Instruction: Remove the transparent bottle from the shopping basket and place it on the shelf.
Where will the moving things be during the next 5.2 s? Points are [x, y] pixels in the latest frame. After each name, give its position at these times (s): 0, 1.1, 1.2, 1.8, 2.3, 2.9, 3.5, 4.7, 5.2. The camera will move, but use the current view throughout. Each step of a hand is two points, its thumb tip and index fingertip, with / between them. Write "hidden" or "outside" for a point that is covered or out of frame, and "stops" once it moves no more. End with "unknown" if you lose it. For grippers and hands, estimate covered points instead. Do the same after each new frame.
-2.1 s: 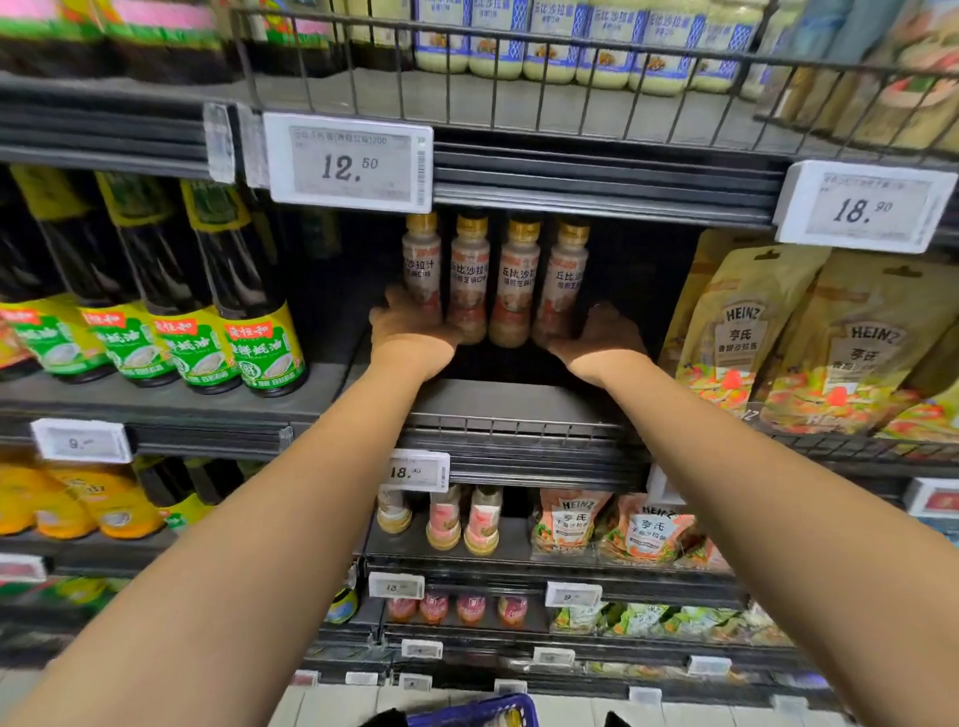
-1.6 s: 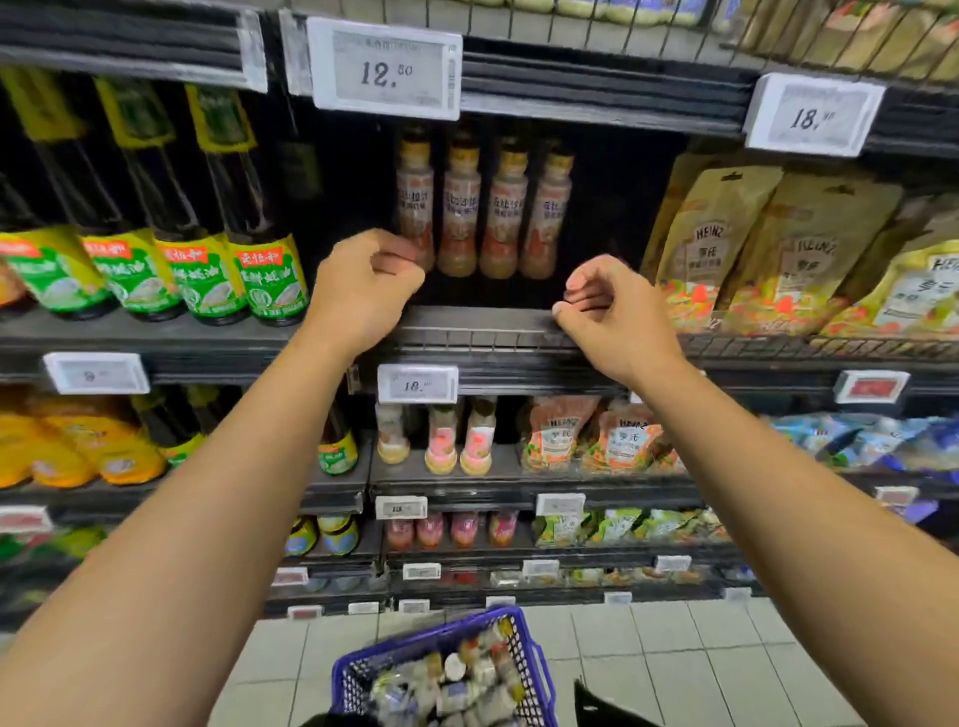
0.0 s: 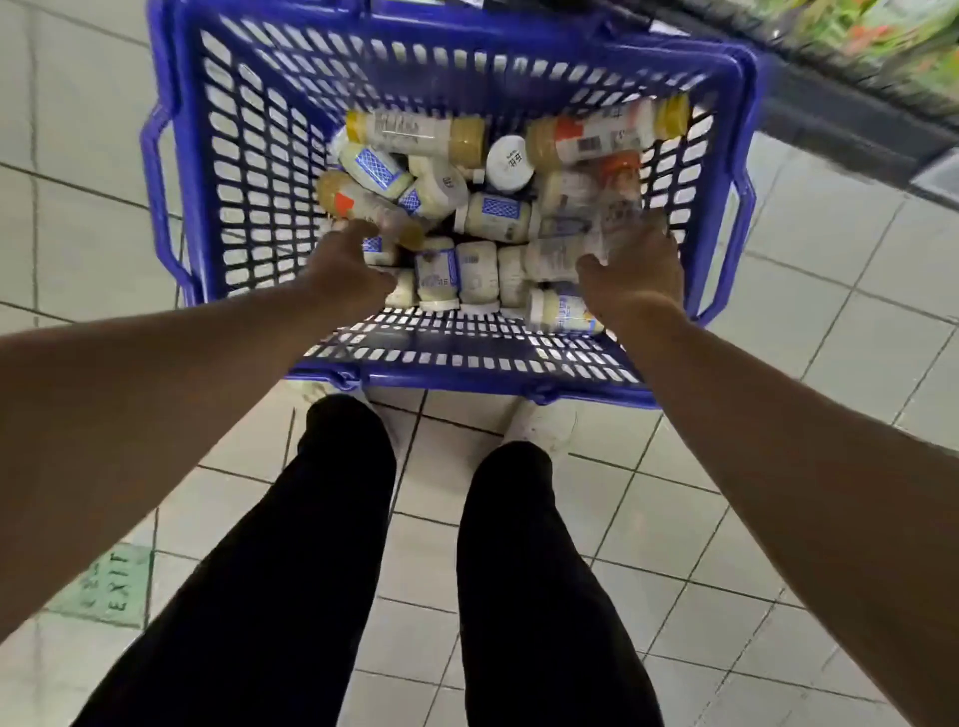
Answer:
yellow-capped clear dressing bottle: [369, 210] [405, 162] hidden hidden hidden hidden hidden hidden hidden
yellow-capped clear dressing bottle: [617, 195] [803, 206] hidden hidden hidden hidden hidden hidden hidden
left hand: [380, 284]/[374, 235] [465, 129]/[469, 128] unknown
right hand: [585, 256]/[633, 229] [767, 212]/[766, 180] unknown

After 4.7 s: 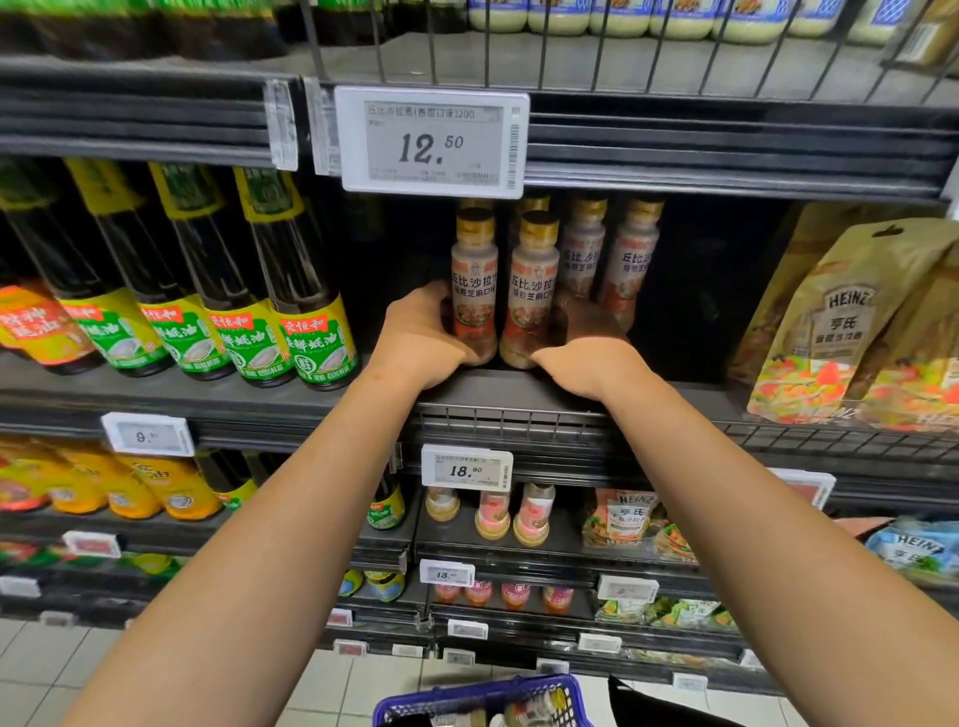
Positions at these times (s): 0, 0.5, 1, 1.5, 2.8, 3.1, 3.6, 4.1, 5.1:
yellow-capped clear dressing bottle: outside outside outside outside outside outside outside outside [567, 438]
yellow-capped clear dressing bottle: [536, 712] [536, 712] [536, 712] [536, 712] [536, 712] [533, 709] outside outside [758, 559]
left hand: [498, 351]/[473, 301] [476, 347]/[450, 320] [410, 423]/[401, 403] outside outside [461, 710]/[462, 722] outside outside [621, 495]/[607, 441]
right hand: [525, 349]/[549, 303] [572, 342]/[586, 356] [625, 425]/[630, 392] outside [524, 722]/[529, 718] [519, 705]/[529, 706] outside outside [725, 534]/[700, 492]

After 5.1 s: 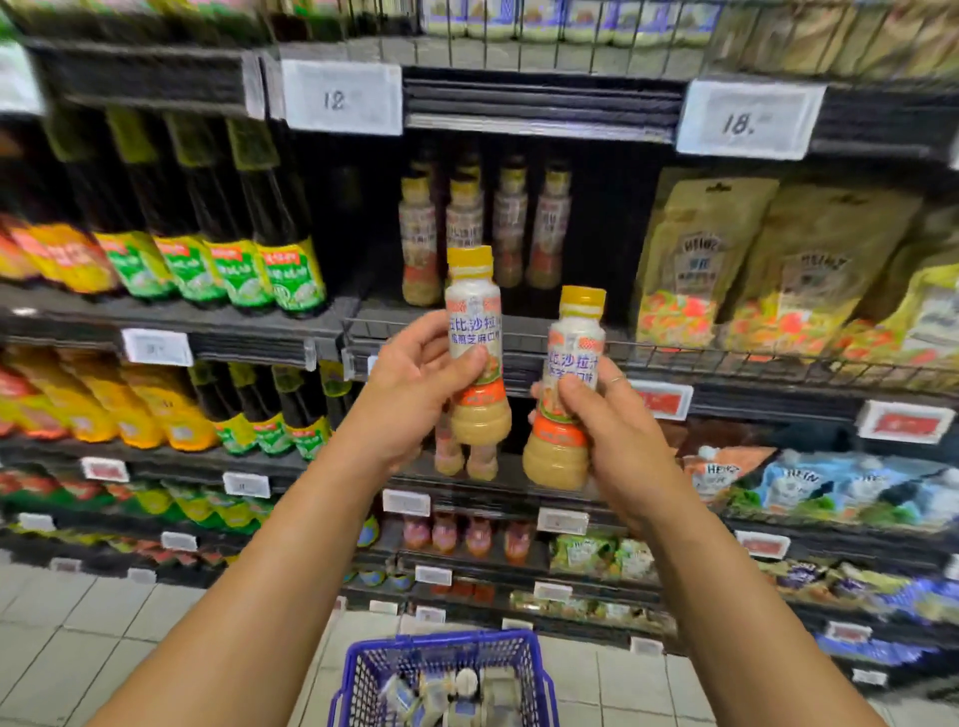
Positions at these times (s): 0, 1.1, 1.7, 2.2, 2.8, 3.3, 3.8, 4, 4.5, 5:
yellow-capped clear dressing bottle: [465, 217] [465, 217] [465, 217] [465, 217] [464, 235] [465, 239] [465, 242] stops
yellow-capped clear dressing bottle: [477, 345] [523, 235] [519, 238] [519, 236] [516, 246] stops
yellow-capped clear dressing bottle: [566, 388] [577, 254] [569, 259] [561, 253] stops
left hand: [482, 351]/[480, 320] [524, 262]/[508, 254] [523, 274]/[502, 257] [500, 272]/[495, 257] [472, 274]/[422, 225] [474, 258]/[440, 224] [464, 276]/[447, 242] [458, 273]/[426, 238] [406, 274]/[397, 246] [384, 493]/[387, 473]
right hand: [553, 379]/[549, 361] [570, 257]/[586, 229] [559, 277]/[585, 258] [556, 293]/[576, 261] [519, 289]/[584, 250] [506, 261]/[548, 246] [510, 276]/[541, 257] [513, 279]/[544, 264] [517, 303]/[525, 281] [517, 507]/[519, 490]

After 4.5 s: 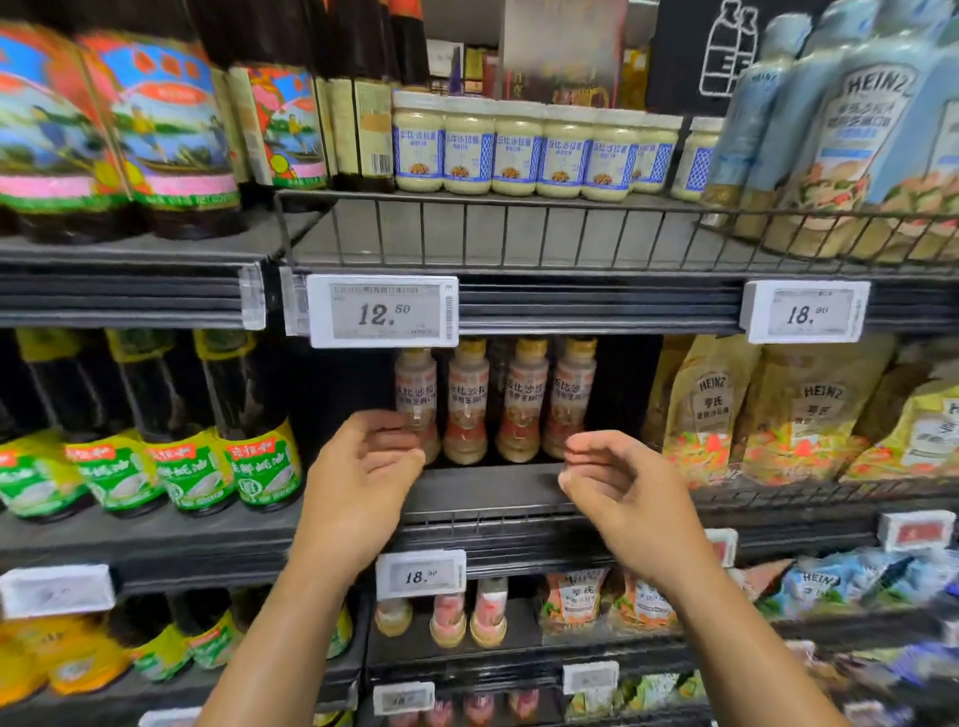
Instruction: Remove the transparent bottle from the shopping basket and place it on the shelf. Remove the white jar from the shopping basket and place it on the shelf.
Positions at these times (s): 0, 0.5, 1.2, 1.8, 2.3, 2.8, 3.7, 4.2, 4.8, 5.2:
white jar with blue label: hidden outside outside outside outside outside outside outside [562, 439] [387, 159]
white jar with blue label: hidden outside outside outside outside outside outside [734, 644] [756, 417] [717, 244]
left hand: [419, 456]/[409, 428] outside/[417, 724] outside outside unknown
right hand: [559, 481]/[565, 455] outside/[588, 708] outside outside unknown

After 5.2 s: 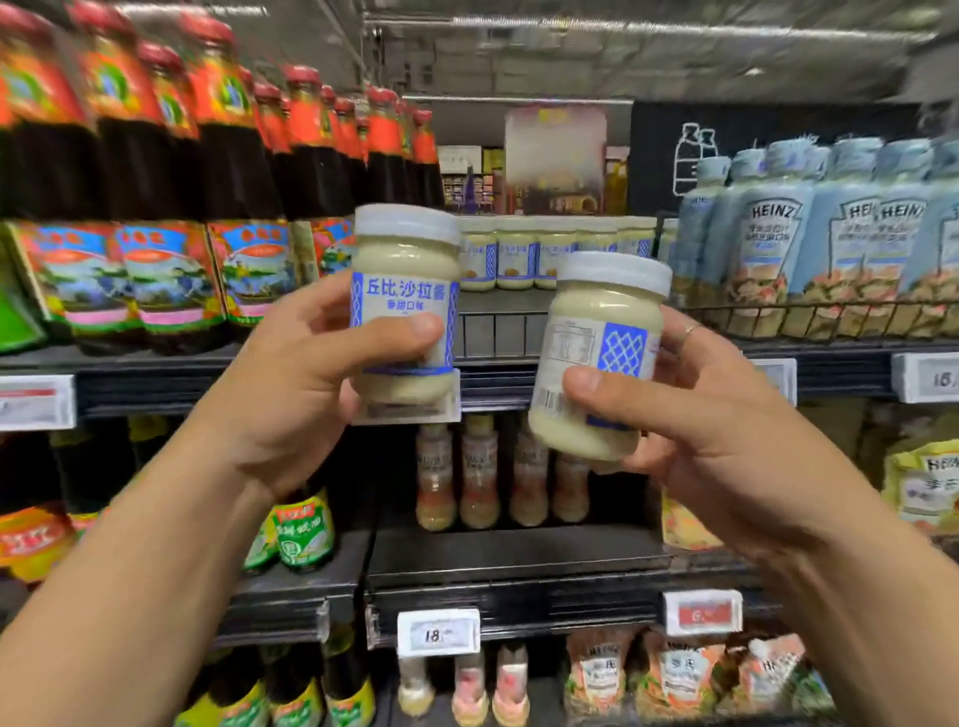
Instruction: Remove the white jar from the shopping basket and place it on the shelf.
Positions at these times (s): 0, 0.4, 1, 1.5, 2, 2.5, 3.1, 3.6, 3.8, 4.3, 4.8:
white jar with blue label: [405, 306] [451, 174] [455, 262] [448, 265] [438, 264] stops
white jar with blue label: [598, 357] [666, 244] [581, 193] [524, 244] [506, 261] [493, 263] [486, 261] stops
left hand: [437, 347]/[440, 301] [496, 201]/[471, 189] [482, 288]/[466, 227] [466, 292]/[452, 226] [456, 286]/[439, 220] [451, 296]/[439, 218] [446, 289]/[436, 212] [441, 273]/[433, 210] [434, 242]/[436, 224] [407, 240]/[407, 231] [387, 464]/[388, 438]
right hand: [562, 406]/[569, 332] [640, 275]/[625, 237] [553, 220]/[551, 169] [490, 258]/[517, 220] [467, 272]/[511, 234] [492, 285]/[494, 227] [481, 281]/[489, 219] [509, 291]/[505, 212] [531, 270]/[530, 225] [603, 260]/[614, 252] [760, 504]/[743, 458]

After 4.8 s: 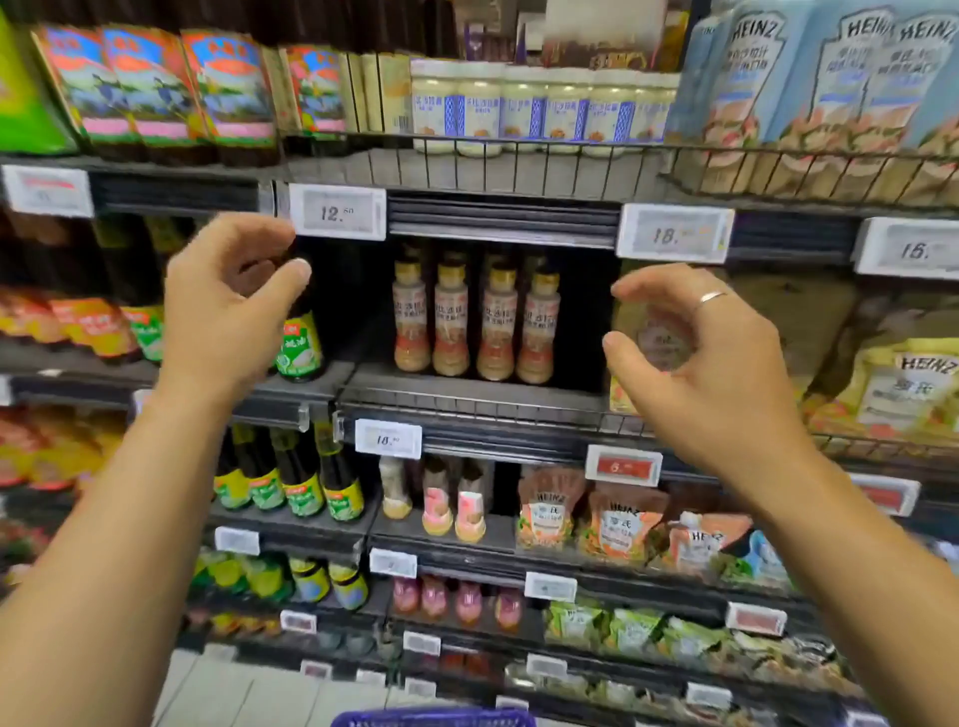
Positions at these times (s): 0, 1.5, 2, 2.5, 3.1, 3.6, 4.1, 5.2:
white jar with blue label: hidden outside outside outside [433, 705] [494, 529] [447, 364] outside
white jar with blue label: hidden outside outside outside [525, 693] [575, 526] [570, 364] outside

